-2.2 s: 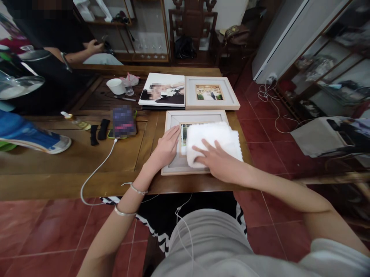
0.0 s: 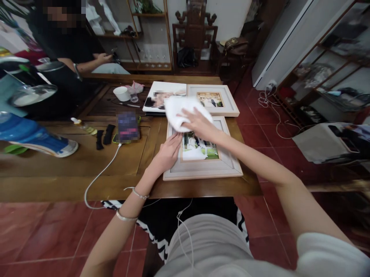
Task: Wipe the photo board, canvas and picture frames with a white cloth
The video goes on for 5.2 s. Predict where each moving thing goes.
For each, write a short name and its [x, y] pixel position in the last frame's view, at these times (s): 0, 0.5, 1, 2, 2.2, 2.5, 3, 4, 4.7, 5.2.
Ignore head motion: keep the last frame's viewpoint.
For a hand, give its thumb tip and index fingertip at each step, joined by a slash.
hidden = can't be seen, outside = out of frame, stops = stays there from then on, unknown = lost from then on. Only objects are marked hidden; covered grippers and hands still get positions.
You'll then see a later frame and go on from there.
white cloth: [186, 112] [229, 117] [244, 159] [230, 154] [224, 159] [220, 118] [222, 153] [216, 134] [218, 126] [224, 155]
right hand: [199, 125]/[183, 125] [230, 127]/[218, 131] [247, 173]/[228, 175] [227, 174]/[211, 170] [225, 178]/[206, 173] [215, 135]/[203, 127] [226, 173]/[208, 173] [222, 150]/[201, 148] [220, 143]/[200, 135] [233, 175]/[205, 172]

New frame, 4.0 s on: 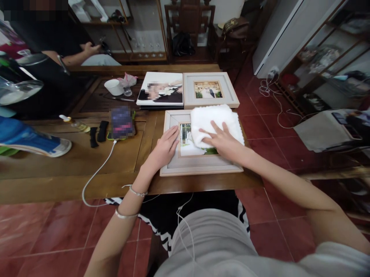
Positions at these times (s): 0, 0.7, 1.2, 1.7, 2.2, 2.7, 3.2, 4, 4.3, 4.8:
white cloth: [216, 127] [217, 118] [224, 149] [217, 127] [219, 144] [211, 127] [207, 142] [201, 113] [194, 138] [236, 148]
left hand: [179, 141]/[181, 130] [179, 141]/[182, 130] [179, 141]/[182, 130] [178, 142]/[182, 130] [178, 141]/[182, 130] [178, 141]/[181, 130] [178, 141]/[182, 130] [178, 138]/[178, 123] [172, 136]/[173, 119] [179, 139]/[180, 128]
right hand: [222, 143]/[200, 143] [220, 136]/[199, 128] [233, 169]/[205, 167] [222, 145]/[200, 136] [222, 163]/[200, 159] [214, 144]/[193, 138] [211, 157]/[190, 157] [197, 131]/[181, 125] [191, 158]/[176, 156] [235, 167]/[214, 167]

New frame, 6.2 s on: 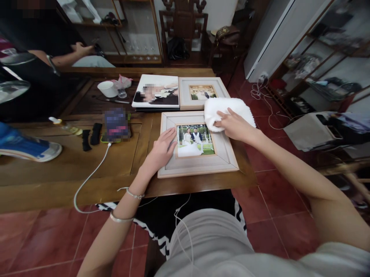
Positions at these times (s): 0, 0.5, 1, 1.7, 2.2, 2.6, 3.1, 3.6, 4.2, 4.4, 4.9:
white cloth: [229, 114] [241, 159] [213, 113] [217, 139] [213, 127] [214, 157] [210, 119] [206, 160] [200, 131] [208, 170] [204, 117]
right hand: [228, 126]/[216, 128] [254, 171]/[230, 173] [214, 129]/[199, 125] [217, 156]/[197, 149] [213, 142]/[196, 140] [223, 174]/[200, 176] [211, 137]/[193, 135] [214, 177]/[188, 178] [200, 148]/[182, 147] [216, 179]/[196, 190] [207, 133]/[185, 128]

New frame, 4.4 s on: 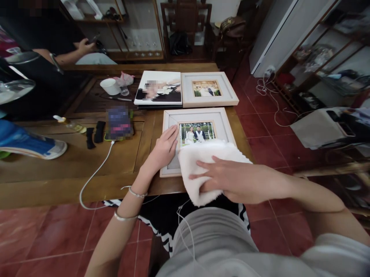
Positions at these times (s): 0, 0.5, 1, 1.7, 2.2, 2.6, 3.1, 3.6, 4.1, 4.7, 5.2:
white cloth: [211, 169] [207, 115] [193, 134] [244, 144] [200, 84] [198, 109] [237, 115] [250, 154] [225, 108] [226, 160] [215, 118]
left hand: [177, 141]/[181, 129] [178, 139]/[180, 127] [171, 134]/[172, 121] [179, 141]/[180, 128] stops
right hand: [220, 179]/[199, 190] [211, 131]/[188, 126] [185, 153]/[176, 152] [238, 163]/[224, 168] [203, 111]/[188, 110] [200, 120]/[189, 124] [236, 127]/[222, 131] [253, 171]/[233, 173] [222, 123]/[208, 118] [228, 181]/[204, 174] [213, 133]/[197, 128]

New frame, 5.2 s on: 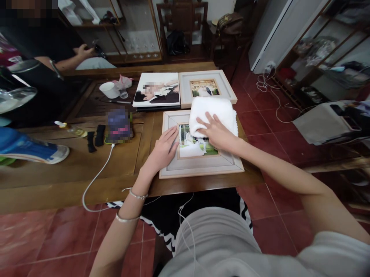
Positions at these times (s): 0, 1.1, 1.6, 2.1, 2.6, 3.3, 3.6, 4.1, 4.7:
white cloth: [213, 117] [208, 120] [210, 153] [202, 112] [209, 169] [191, 110] [193, 129] [213, 147] [221, 69]
left hand: [179, 143]/[181, 130] [179, 143]/[181, 130] [178, 142]/[180, 130] [178, 142]/[181, 130] [178, 142]/[180, 130] [173, 139]/[175, 122] [169, 141]/[173, 122] [178, 141]/[178, 126] [180, 144]/[181, 130]
right hand: [212, 132]/[196, 128] [208, 139]/[191, 137] [217, 171]/[194, 172] [200, 129]/[185, 127] [220, 185]/[199, 193] [183, 127]/[174, 125] [179, 151]/[173, 149] [198, 170]/[194, 168] [215, 108]/[205, 91]

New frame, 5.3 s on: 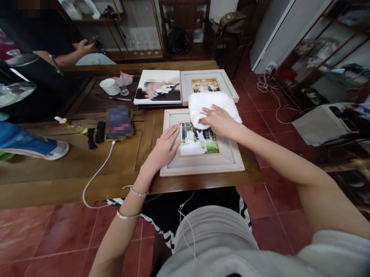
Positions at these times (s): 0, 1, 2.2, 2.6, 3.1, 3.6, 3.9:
white cloth: [213, 110] [233, 127] [217, 101] [219, 140] [212, 126] [214, 128] [219, 156]
right hand: [211, 121]/[202, 124] [234, 149]/[215, 143] [222, 123]/[201, 117] [223, 156]/[203, 156] [216, 142]/[197, 136] [213, 144]/[197, 142] [229, 172]/[207, 174]

